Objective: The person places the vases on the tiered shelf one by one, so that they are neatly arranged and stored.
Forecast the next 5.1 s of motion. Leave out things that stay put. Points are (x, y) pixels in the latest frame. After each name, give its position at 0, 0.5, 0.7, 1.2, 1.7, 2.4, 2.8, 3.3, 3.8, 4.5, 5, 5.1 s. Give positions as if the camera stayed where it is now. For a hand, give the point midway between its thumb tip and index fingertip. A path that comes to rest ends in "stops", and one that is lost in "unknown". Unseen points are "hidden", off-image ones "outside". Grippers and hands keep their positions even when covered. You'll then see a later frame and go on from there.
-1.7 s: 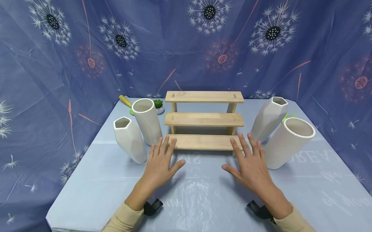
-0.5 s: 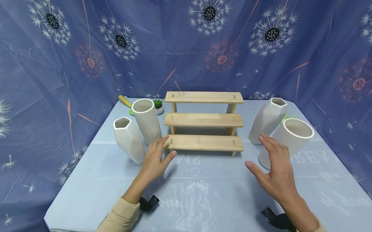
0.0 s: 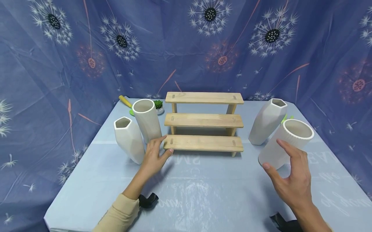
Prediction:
white ribbed cylindrical vase: (286, 143) (286, 143) (286, 143) (286, 143) (286, 143) (286, 143) (285, 144) (285, 144) (285, 144) (282, 144) (277, 138) (275, 137)
right hand: (274, 153) (288, 155) (294, 155) (306, 158) (305, 157) (292, 151) (290, 149) (287, 148) (286, 148) (283, 149) (277, 142) (275, 140)

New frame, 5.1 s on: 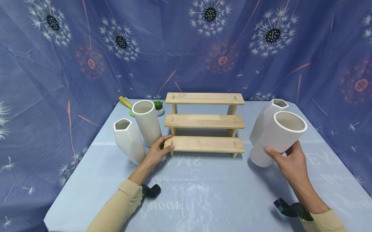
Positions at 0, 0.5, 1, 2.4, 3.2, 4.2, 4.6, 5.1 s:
white ribbed cylindrical vase: (277, 139) (269, 133) (259, 130) (231, 125) (227, 124) stops
right hand: (277, 141) (268, 135) (259, 130) (231, 127) (227, 126) (226, 126) (231, 127) (240, 134)

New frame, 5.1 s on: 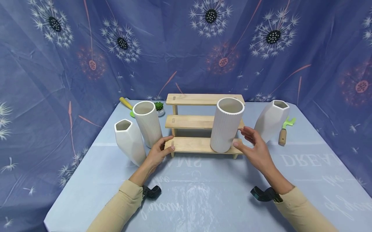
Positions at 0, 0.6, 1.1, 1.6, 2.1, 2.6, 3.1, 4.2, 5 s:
left hand: (173, 143) (174, 143) (174, 143) (174, 143) (174, 143) (173, 143) (172, 144) (156, 160) (134, 163)
right hand: (241, 135) (246, 141) (245, 142) (242, 143) (239, 144) stops

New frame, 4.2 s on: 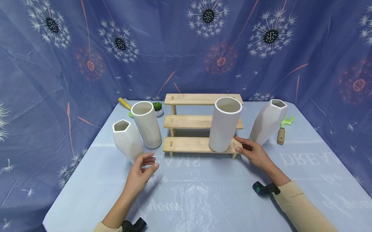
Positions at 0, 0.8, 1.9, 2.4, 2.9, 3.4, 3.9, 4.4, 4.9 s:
white faceted vase: (128, 142) (128, 142) (128, 142) (129, 142) (129, 143) (128, 143) (127, 141) (134, 139) (147, 135)
left hand: (155, 160) (133, 163) (125, 151) (131, 147) (131, 147) (131, 147) (131, 146) (139, 145) (151, 141)

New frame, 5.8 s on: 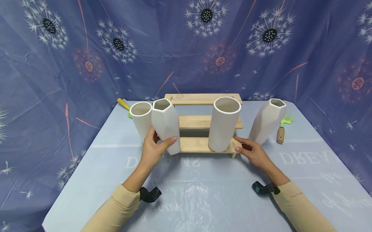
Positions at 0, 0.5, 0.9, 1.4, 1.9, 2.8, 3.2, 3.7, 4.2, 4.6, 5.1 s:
white faceted vase: (166, 126) (174, 122) (179, 122) (182, 121) stops
left hand: (170, 131) (178, 127) (181, 126) (184, 125) (184, 125) (183, 126) (181, 127) (171, 131) (164, 136) (155, 137) (145, 136)

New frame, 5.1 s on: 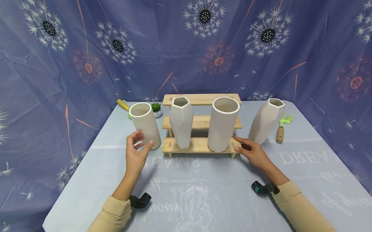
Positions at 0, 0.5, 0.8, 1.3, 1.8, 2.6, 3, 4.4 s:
white ribbed cylindrical vase: (145, 126) (145, 126) (145, 126) (145, 126) (145, 126) (145, 126) (145, 125) (138, 113)
left hand: (145, 137) (138, 135) (137, 133) (139, 130) (143, 129) (146, 127) (145, 128) (139, 115)

